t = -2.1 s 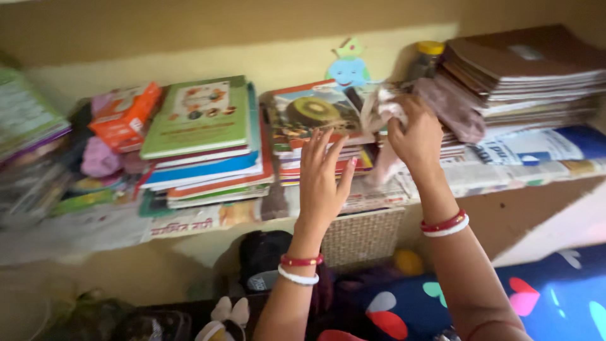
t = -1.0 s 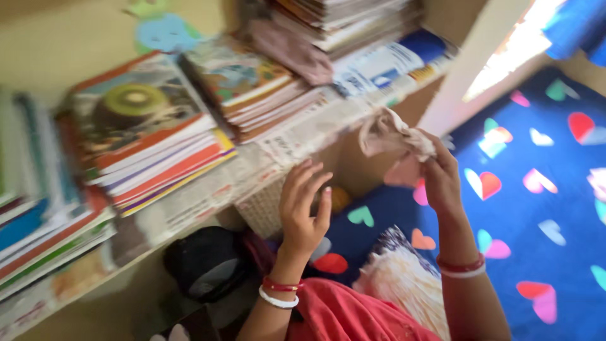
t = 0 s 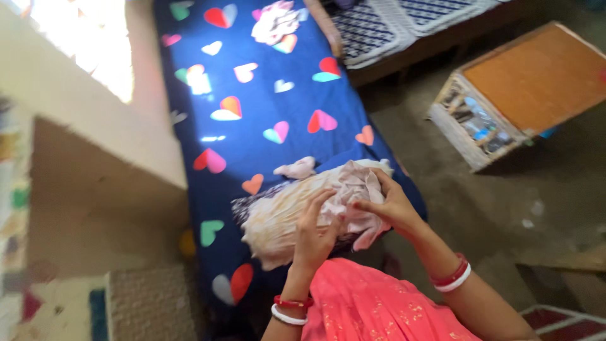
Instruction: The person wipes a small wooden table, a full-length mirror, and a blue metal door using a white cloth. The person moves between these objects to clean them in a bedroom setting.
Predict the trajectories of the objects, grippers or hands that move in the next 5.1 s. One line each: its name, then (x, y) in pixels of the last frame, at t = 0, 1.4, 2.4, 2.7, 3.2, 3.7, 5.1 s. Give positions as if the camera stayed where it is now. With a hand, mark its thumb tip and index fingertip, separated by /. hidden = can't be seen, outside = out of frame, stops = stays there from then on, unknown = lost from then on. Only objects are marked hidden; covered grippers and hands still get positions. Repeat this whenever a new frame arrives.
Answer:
white cloth: (358, 201) (549, 155) (519, 154) (516, 158) (506, 167) (525, 145) outside
small wooden table: (523, 93) (523, 93) (519, 100) (518, 103) (513, 109) (504, 126) (504, 126)
left hand: (340, 215)/(334, 191) (534, 144)/(533, 148) (493, 137)/(471, 131) (488, 138)/(470, 128) (473, 152)/(456, 143) (502, 150)/(493, 143) outside
right hand: (357, 199)/(356, 172) (546, 154)/(546, 150) (529, 146)/(524, 146) (526, 151)/(521, 150) (515, 160)/(512, 160) (527, 142)/(529, 143) outside

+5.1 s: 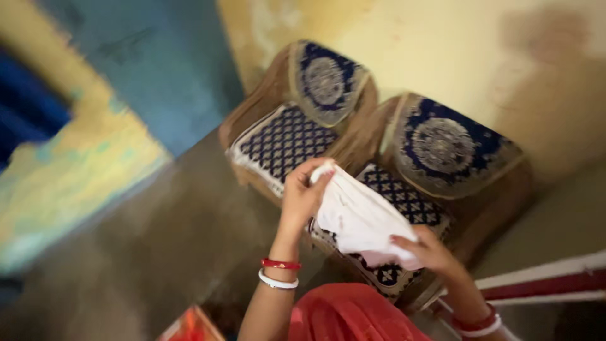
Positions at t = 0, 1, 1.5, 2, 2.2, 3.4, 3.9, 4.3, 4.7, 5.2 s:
white cloth: (362, 216) outside hidden hidden hidden hidden hidden hidden hidden hidden
left hand: (333, 172)/(333, 159) outside unknown
right hand: (394, 243)/(387, 242) outside unknown

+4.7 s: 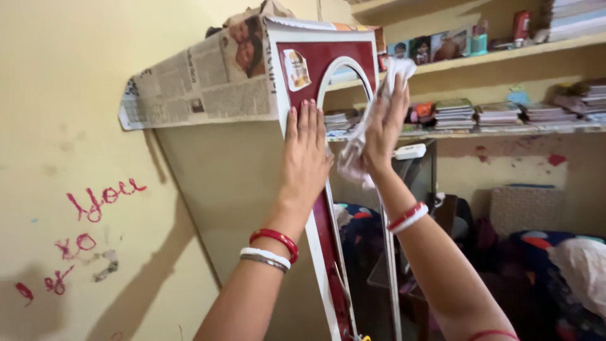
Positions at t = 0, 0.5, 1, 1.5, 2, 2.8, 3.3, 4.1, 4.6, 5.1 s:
white cloth: (371, 123) (316, 35) (345, 62) (362, 99) (369, 131) (378, 192) (373, 183) (328, 120) (346, 238) (340, 107)
left hand: (332, 155)/(318, 108) (329, 150)/(317, 108) (329, 149)/(320, 106) (329, 146)/(322, 107) (330, 146)/(322, 107) (329, 144)/(321, 106) (321, 144)/(325, 111) (309, 140)/(323, 122) (292, 144)/(312, 116) (284, 144)/(271, 114)
right hand: (375, 100)/(393, 76) (320, 63)/(311, 31) (350, 45)/(346, 19) (370, 55)/(369, 40) (379, 95)/(377, 82) (388, 169)/(387, 159) (372, 180)/(387, 168) (328, 151)/(324, 127) (349, 253)/(343, 234) (351, 56)/(348, 44)

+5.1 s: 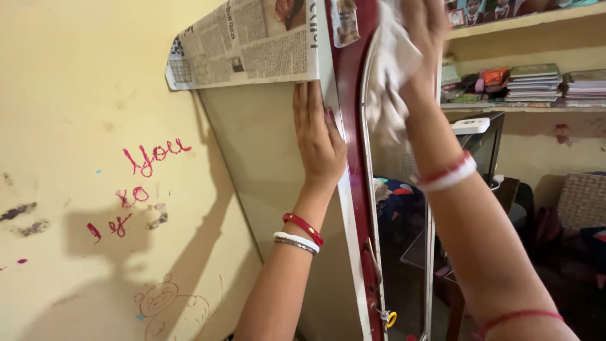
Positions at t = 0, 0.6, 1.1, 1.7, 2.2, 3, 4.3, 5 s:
white cloth: (393, 71) (340, 109) (351, 213) (312, 102) (315, 101) (264, 192) (342, 160) outside
left hand: (325, 112)/(314, 78) (316, 139)/(311, 87) (332, 143)/(310, 87) (288, 177)/(290, 138) (228, 221)/(236, 199) (224, 262)/(236, 246) (278, 277)/(289, 260) (294, 316)/(303, 302)
right hand: (413, 8)/outside (325, 132)/(346, 88) (340, 222)/(364, 191) (309, 116)/(314, 77) (257, 83)/(252, 62) (247, 202)/(235, 185) (334, 177)/(325, 152) (322, 340)/(317, 316)

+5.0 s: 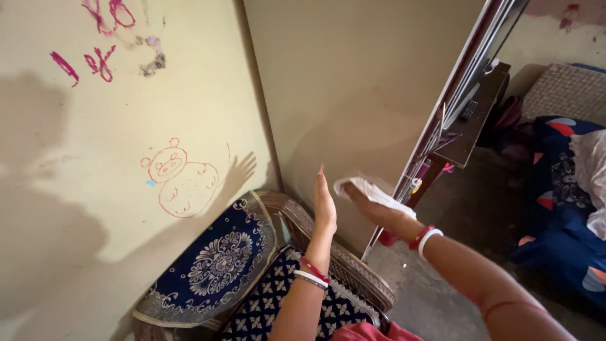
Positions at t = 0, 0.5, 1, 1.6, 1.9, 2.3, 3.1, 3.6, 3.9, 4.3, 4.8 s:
white cloth: (374, 194) (371, 41) (313, 75) (305, 190) (327, 216) (364, 229) (428, 122) (452, 144) (521, 40) outside outside
left hand: (319, 175)/(321, 164) (306, 163)/(308, 152) (273, 186)/(277, 180) (276, 216)/(284, 212) (281, 218)/(288, 215) (294, 209)/(302, 204) (364, 159)/(361, 133) (455, 114)/(424, 69) (534, 26)/outside (488, 28)/outside (483, 28)/outside
right hand: (352, 194)/(344, 175) (357, 38)/outside (306, 92)/(288, 72) (305, 208)/(293, 199) (321, 227)/(309, 217) (353, 237)/(340, 224) (427, 133)/(441, 106) (468, 138)/(476, 127) (531, 42)/(543, 24) outside outside

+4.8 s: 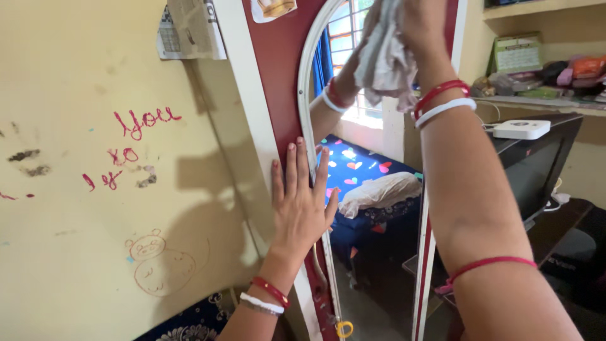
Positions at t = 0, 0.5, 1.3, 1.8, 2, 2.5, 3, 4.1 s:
white cloth: (393, 52) (427, 142) (350, 133) (348, 197) (361, 233) (409, 249) (353, 160) (401, 282)
left hand: (337, 187)/(323, 146) (340, 187)/(326, 146) (340, 190)/(321, 151) (352, 198)/(327, 157) (357, 202)/(337, 163) (354, 204)/(339, 167) (359, 215)/(329, 173) (359, 236)/(340, 202)
right hand: (411, 7)/(409, 4) (450, 115)/(458, 102) (359, 115)/(377, 93) (331, 224)/(333, 202) (350, 258)/(352, 234) (413, 240)/(424, 231) (335, 129)/(338, 108) (403, 278)/(415, 270)

